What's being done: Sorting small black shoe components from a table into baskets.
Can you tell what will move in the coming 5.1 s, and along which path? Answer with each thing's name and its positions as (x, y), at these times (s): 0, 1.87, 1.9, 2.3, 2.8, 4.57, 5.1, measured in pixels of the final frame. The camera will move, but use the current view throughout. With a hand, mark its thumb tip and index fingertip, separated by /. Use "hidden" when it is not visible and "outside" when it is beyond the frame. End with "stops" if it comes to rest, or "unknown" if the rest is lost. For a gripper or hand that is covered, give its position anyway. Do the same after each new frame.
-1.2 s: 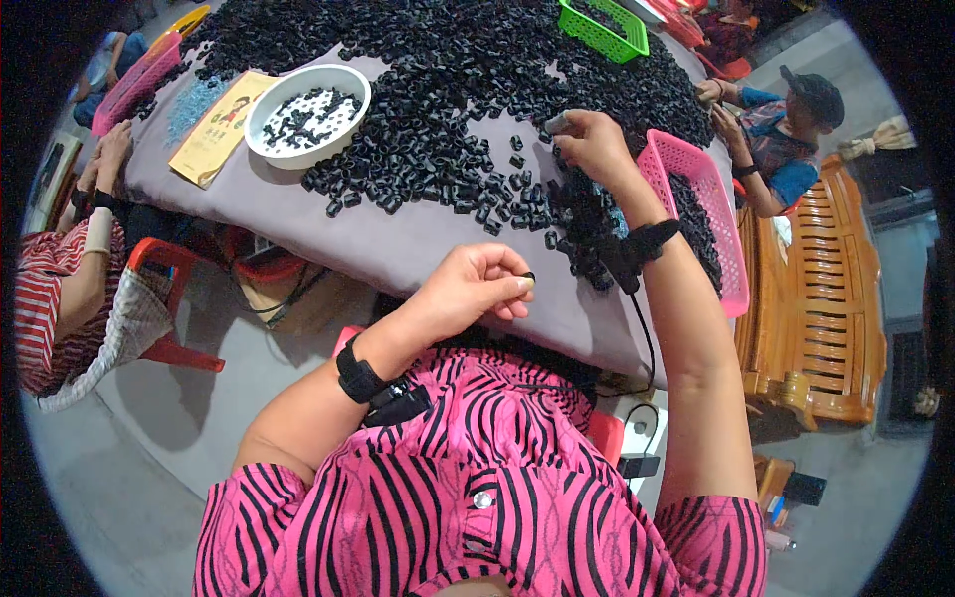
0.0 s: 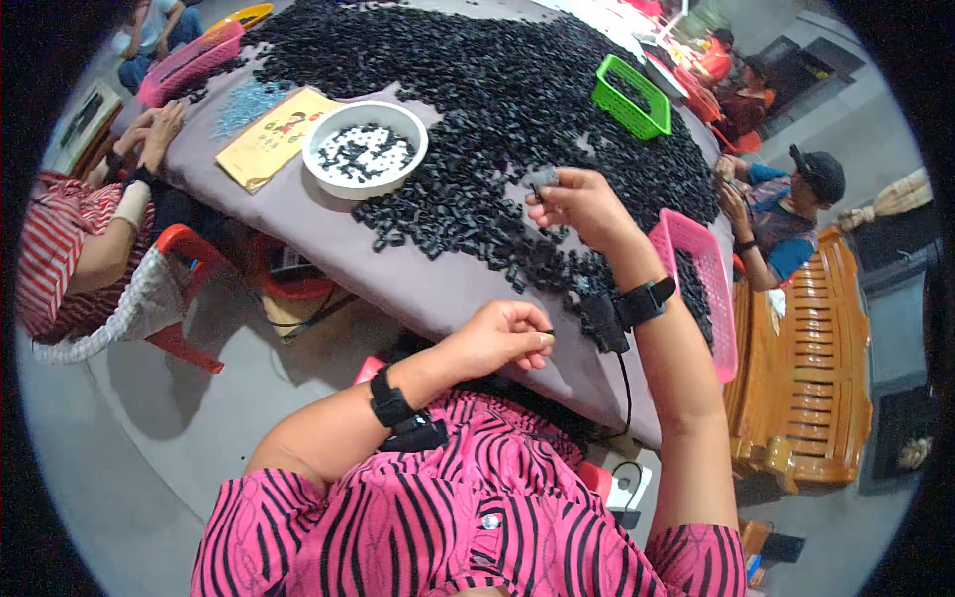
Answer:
small black plastic component: (549, 333) (541, 329) (540, 329) (537, 318) (526, 313) hidden hidden
left hand: (547, 335)/(549, 336) (533, 333)/(537, 329) (533, 333)/(536, 330) (529, 321)/(534, 321) (525, 313)/(530, 314) (529, 305)/(531, 306) (494, 277)/(493, 265)
right hand: (542, 189)/(531, 187) (553, 327)/(557, 311) (552, 327)/(555, 310) (540, 333)/(552, 318) (519, 323)/(538, 316) (634, 344)/(638, 337) (636, 359)/(642, 349)

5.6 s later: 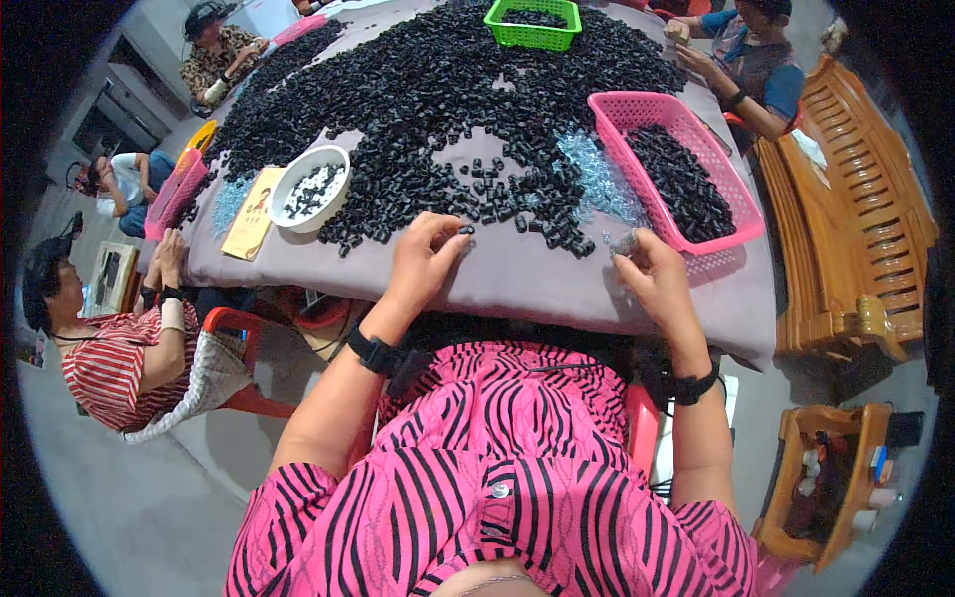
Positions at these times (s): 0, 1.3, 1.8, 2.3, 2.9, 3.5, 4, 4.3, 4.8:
small black plastic component: (466, 230) (482, 274) (485, 252) (485, 249) (484, 250) (486, 252) (487, 241) (495, 242) (497, 245)
left hand: (464, 238)/(458, 228) (496, 275)/(503, 269) (481, 258)/(485, 253) (481, 256)/(484, 249) (481, 256)/(485, 246) (485, 256)/(490, 249) (493, 252)/(499, 248) (494, 253)/(500, 248) (495, 253)/(507, 267)
right hand: (620, 260)/(628, 255) (503, 285)/(490, 269) (493, 160)/(485, 151) (478, 161)/(468, 156) (495, 242)/(494, 232) (493, 243)/(492, 234) (487, 268)/(478, 230) (499, 270)/(501, 249) (496, 263)/(506, 246)

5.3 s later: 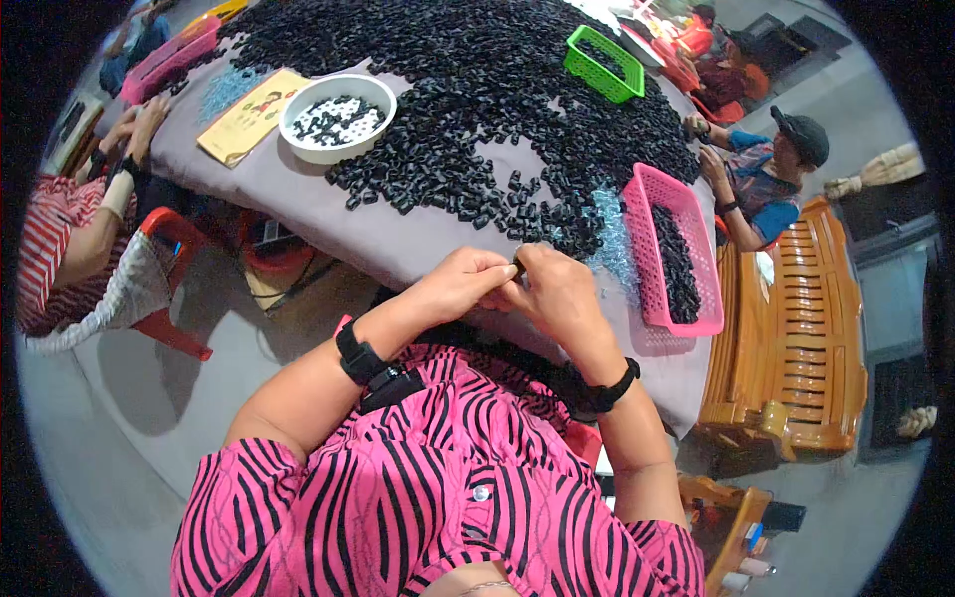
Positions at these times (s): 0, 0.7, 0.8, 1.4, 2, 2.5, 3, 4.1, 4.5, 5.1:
small black plastic component: hidden hidden hidden hidden (541, 244) (528, 254) (519, 248) (528, 273) (526, 264) (531, 273)
left hand: (514, 264)/(517, 292) (484, 228)/(495, 246) (459, 191)/(471, 207) (611, 148)/(608, 167) (542, 241)/(538, 235) (526, 263)/(533, 247) (518, 256)/(523, 239) (524, 277)/(531, 277) (521, 265)/(524, 262) (525, 275)/(531, 274)
right hand: (508, 277)/(529, 271) (549, 302)/(562, 294) (576, 309)/(586, 312) (584, 308)/(592, 312) (612, 299)/(617, 293) (589, 285)/(592, 277) (591, 297)/(595, 284) (537, 274)/(534, 262) (536, 275)/(536, 259) (545, 273)/(545, 259)

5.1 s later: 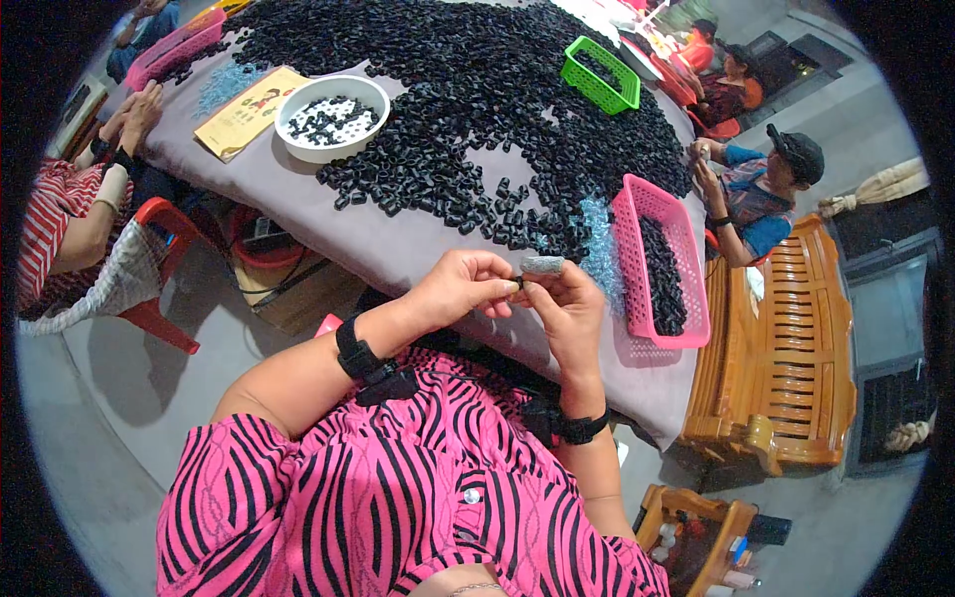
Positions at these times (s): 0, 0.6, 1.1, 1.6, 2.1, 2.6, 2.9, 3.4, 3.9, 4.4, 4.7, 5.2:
right hand: (531, 283)/(532, 269) (525, 289)/(525, 275) (519, 295)/(521, 279) (563, 237)/(567, 225) (557, 180)/(553, 166) (542, 207)/(537, 198) (550, 219)/(546, 203) (530, 284)/(528, 269) (528, 284)/(527, 267) (533, 278)/(532, 264) (532, 279)/(532, 270) (508, 292)/(523, 267)

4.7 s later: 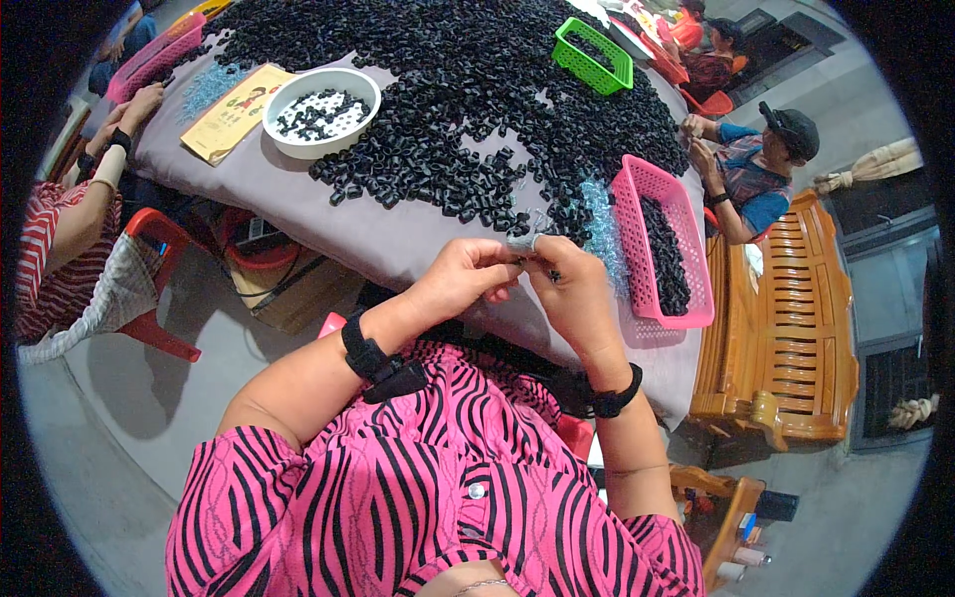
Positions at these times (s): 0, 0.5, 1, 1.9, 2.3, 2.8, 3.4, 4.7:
left hand: (517, 271)/(524, 270) (509, 259)/(517, 261) (508, 255)/(517, 254) (507, 245)/(516, 268) (509, 247)/(517, 269) (510, 255)/(519, 269) (510, 255)/(515, 256) (506, 251)/(507, 248)
right hand: (534, 264)/(534, 255) (510, 278)/(524, 253) (502, 266)/(519, 250) (508, 272)/(532, 265) (603, 229)/(615, 216) (555, 232)/(557, 214) (552, 229)/(553, 223) (549, 252)/(546, 238)

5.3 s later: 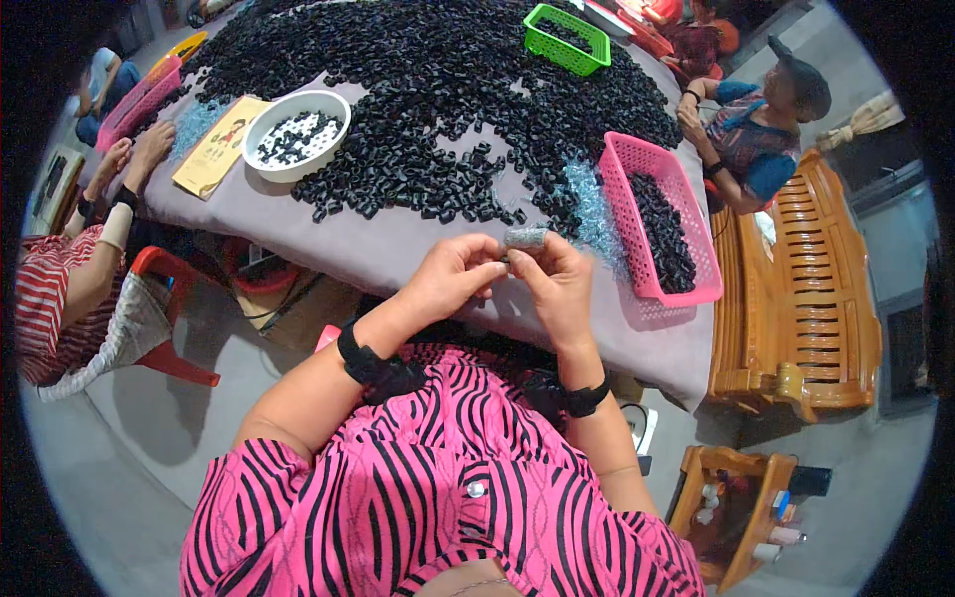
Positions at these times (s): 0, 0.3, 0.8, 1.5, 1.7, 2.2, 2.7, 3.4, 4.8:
left hand: (503, 264)/(508, 260) (504, 260)/(507, 260) (497, 250)/(500, 249) (498, 249)/(503, 251) (499, 255)/(503, 258) (505, 276)/(508, 285) (494, 258)/(505, 267) (500, 253)/(505, 261) (494, 253)/(501, 243)
right hand: (515, 254)/(513, 246) (520, 255)/(521, 247) (516, 252)/(516, 245) (515, 254)/(516, 249) (516, 259)/(521, 253) (520, 267)/(523, 263) (501, 272)/(496, 243) (527, 228)/(530, 207) (575, 245)/(573, 237)

